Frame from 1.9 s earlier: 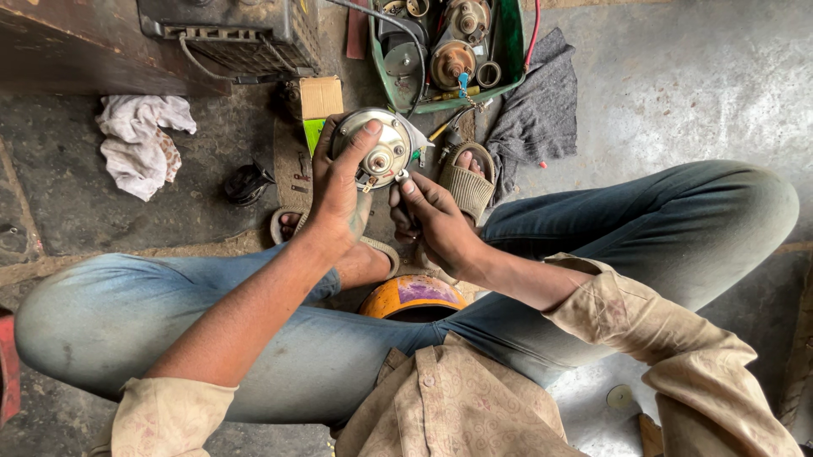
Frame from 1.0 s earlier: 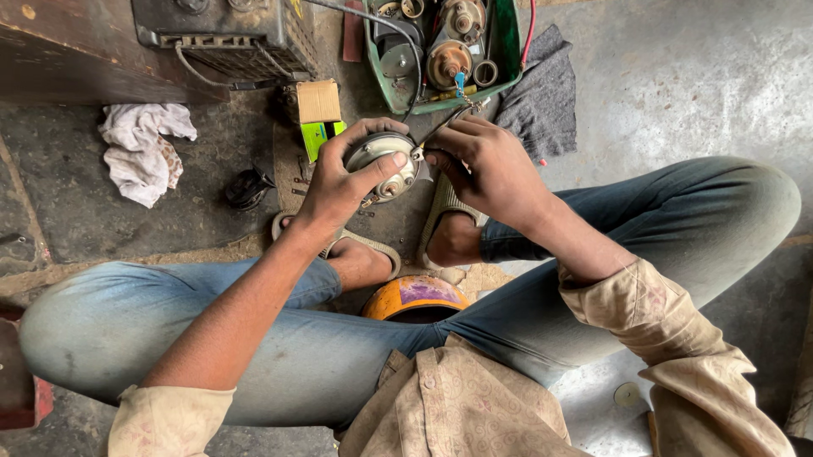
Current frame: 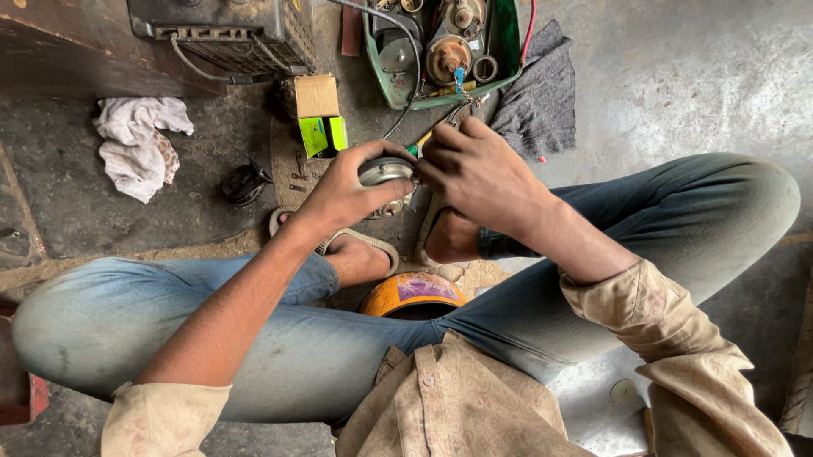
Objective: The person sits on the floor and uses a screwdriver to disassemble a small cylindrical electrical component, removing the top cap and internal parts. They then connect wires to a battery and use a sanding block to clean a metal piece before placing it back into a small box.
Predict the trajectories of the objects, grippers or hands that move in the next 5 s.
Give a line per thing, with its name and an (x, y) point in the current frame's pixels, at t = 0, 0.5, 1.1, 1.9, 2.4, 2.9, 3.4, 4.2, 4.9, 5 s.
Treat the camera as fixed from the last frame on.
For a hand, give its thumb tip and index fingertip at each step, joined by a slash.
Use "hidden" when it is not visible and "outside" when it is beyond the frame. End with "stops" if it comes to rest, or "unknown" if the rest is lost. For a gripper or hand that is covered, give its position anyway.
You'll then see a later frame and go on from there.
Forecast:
round silver and black vehicle horn: (387, 182) (382, 176) (379, 169) (393, 172) (383, 184) (382, 196) (377, 189) (400, 190) (400, 197) (400, 198)
small metal wrench: hidden hidden hidden (428, 145) (423, 167) (421, 189) (415, 178) (435, 150) (433, 180) (430, 182)
left hand: (411, 190)/(414, 162) (406, 177)/(406, 154) (383, 179)/(383, 136) (364, 123)/(407, 135) (385, 130)/(407, 158) (390, 141)/(404, 181) (367, 128)/(398, 166) (391, 151)/(417, 152) (411, 230)/(411, 171) (413, 229)/(413, 168)
right hand: (441, 188)/(424, 164) (430, 184)/(425, 162) (425, 169)/(426, 156) (431, 156)/(430, 146) (432, 178)/(427, 163) (447, 203)/(421, 172) (417, 185)/(420, 172) (443, 157)/(447, 146) (445, 184)/(441, 168) (439, 187)/(438, 168)

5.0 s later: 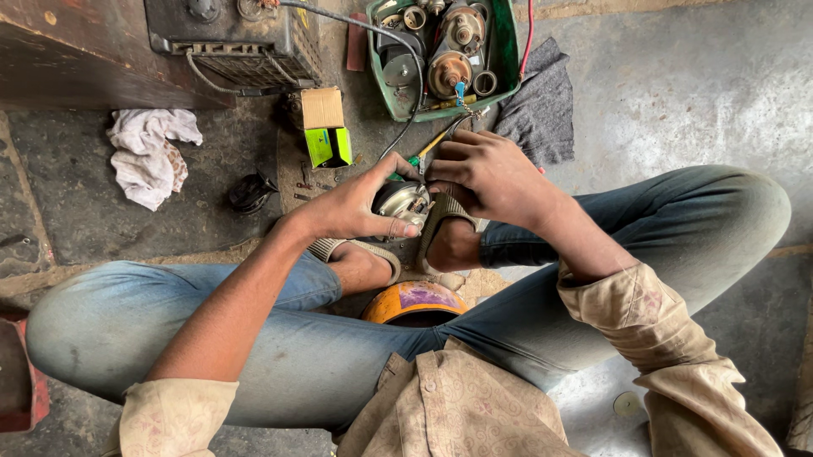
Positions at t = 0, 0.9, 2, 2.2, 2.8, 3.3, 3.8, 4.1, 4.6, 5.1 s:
round silver and black vehicle horn: (401, 206) (398, 219) (368, 163) (360, 158) (365, 168) (357, 172) (354, 173) (355, 173) (355, 179) (363, 185)
small metal wrench: (431, 188) hidden hidden (415, 182) (403, 237) stops
dark grey battery cable: (413, 51) (413, 51) (413, 51) (413, 51) (408, 39) (438, 25) (435, 31) (436, 34) (430, 39) (425, 30)
left hand: (414, 236)/(415, 177) (412, 251)/(404, 189) (391, 198)/(385, 135) (381, 176)/(381, 130) (372, 154)/(383, 133) (361, 151)/(378, 120) (356, 145)/(378, 132) (352, 141)/(374, 131) (357, 146)/(371, 135) (370, 162)/(378, 145)
right hand: (439, 195)/(439, 177) (441, 224)/(420, 204) (439, 156)/(427, 142) (420, 183)/(415, 177) (389, 119)/(381, 124) (408, 103)/(405, 121) (397, 120)/(389, 138) (398, 117)/(393, 136) (423, 119)/(397, 132) (525, 40)/(547, 40)

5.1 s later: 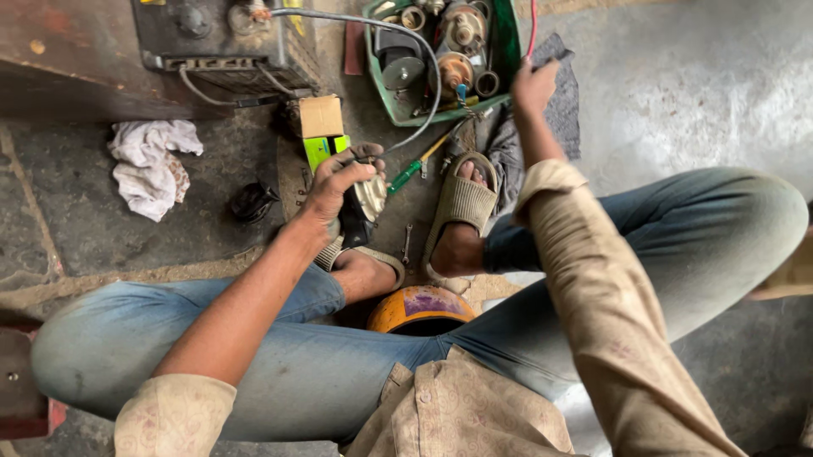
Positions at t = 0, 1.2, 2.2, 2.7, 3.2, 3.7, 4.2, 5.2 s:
green and yellow screwdriver: (423, 159) (423, 159) (423, 159) (423, 159) (423, 159) (423, 159) (423, 159) (447, 221)
dark grey battery cable: (422, 41) (417, 50) (416, 51) (414, 53) (414, 53) (415, 54) (410, 56) (409, 54)
red battery cable: (533, 25) (524, 78) (521, 77) (520, 78) (518, 77) (518, 76) (522, 59) (529, 30)
left hand: (371, 170)/(379, 152) (362, 139)/(382, 145) (362, 139)/(384, 145) (362, 139)/(383, 146) (361, 141)/(381, 147) (362, 140)/(380, 147) (361, 141)/(376, 145) (363, 149)/(376, 150)
right hand: (529, 38)/(551, 36) (386, 151)/(400, 135) (379, 154)/(395, 140) (379, 153)/(395, 140) (379, 154)/(394, 140) (379, 154)/(394, 140) (486, 106)/(481, 103) (464, 232)/(474, 223)

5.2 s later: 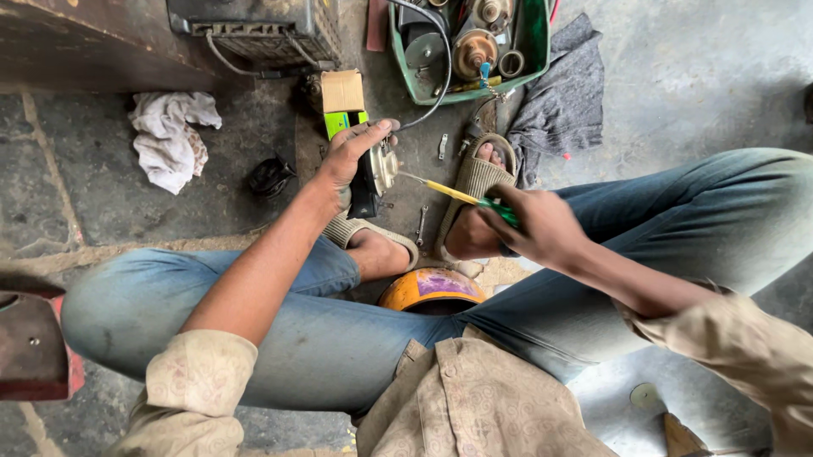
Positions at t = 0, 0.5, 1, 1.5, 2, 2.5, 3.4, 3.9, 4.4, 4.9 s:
round silver and black vehicle horn: (377, 169) (368, 175) (369, 173) (368, 173) (369, 173) (343, 170) (335, 167) (336, 167) (337, 168) (365, 173)
green and yellow screwdriver: (467, 199) (476, 208) (474, 211) (473, 211) (473, 214) (450, 210) (446, 203) (447, 203) (448, 203) (468, 205)
dark grey battery cable: (438, 24) (441, 29) (438, 27) (441, 26) (445, 29) (433, 35) (425, 29) (423, 34) (424, 33) (446, 25)
left hand: (384, 125)/(395, 128) (380, 131)/(392, 133) (379, 132)/(391, 134) (381, 131)/(393, 134) (383, 137)/(394, 139) (350, 133)/(362, 135) (345, 135)/(358, 132) (348, 137)/(362, 134) (349, 137)/(364, 134) (378, 142)/(389, 135)
right hand: (482, 214)/(491, 205) (489, 222)/(489, 210) (486, 220)/(486, 212) (484, 217)/(486, 212) (487, 218)/(484, 212) (458, 224)/(461, 211) (453, 221)/(463, 198) (457, 214)/(461, 205) (457, 214)/(461, 205) (485, 219)/(478, 201)

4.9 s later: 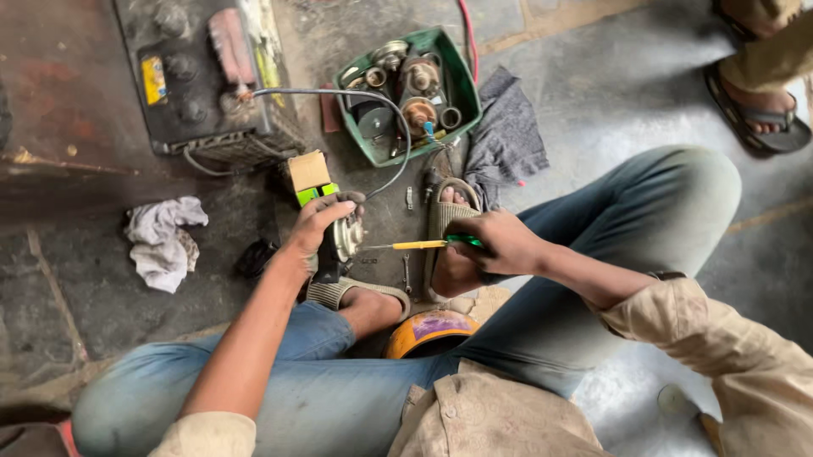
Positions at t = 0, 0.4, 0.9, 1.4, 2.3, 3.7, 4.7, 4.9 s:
round silver and black vehicle horn: (342, 236) (344, 233) (343, 234) (350, 235) (363, 240) stops
green and yellow screwdriver: (436, 244) (436, 241) (437, 237) (432, 165) (502, 146) (455, 118) (406, 196) (405, 196)
red battery cable: (469, 28) (469, 28) (469, 28) (469, 28) (469, 28) (482, 42) (475, 87) (474, 87)
left hand: (348, 206)/(357, 199) (351, 203)/(360, 198) (352, 202)/(362, 196) (356, 205)/(366, 200) (368, 209)/(377, 205) (367, 203)/(379, 202) (360, 198)/(372, 202) (359, 198)/(372, 202)
right hand: (458, 254)/(448, 239) (458, 251)/(454, 233) (467, 245)/(464, 228) (460, 182)/(456, 158) (493, 122)/(495, 137) (424, 134)/(429, 136) (373, 205)/(379, 197) (373, 206)/(376, 198)

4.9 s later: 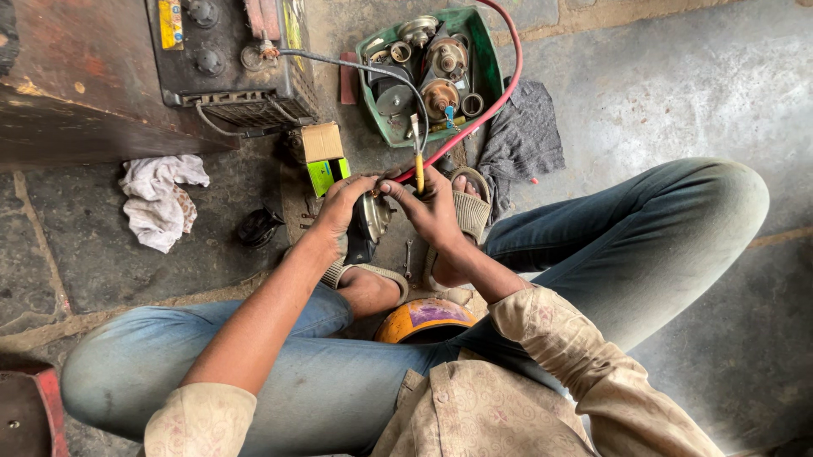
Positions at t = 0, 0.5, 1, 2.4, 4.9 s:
green and yellow screwdriver: (419, 180) (422, 179) (420, 179) (418, 177) (520, 183)
red battery cable: (517, 74) (516, 78) (515, 79) (512, 82) (472, 10)
right hand: (386, 187)/(389, 179) (387, 185)/(393, 179) (387, 185)/(391, 179) (384, 181)/(391, 181) (457, 94)/(460, 76)

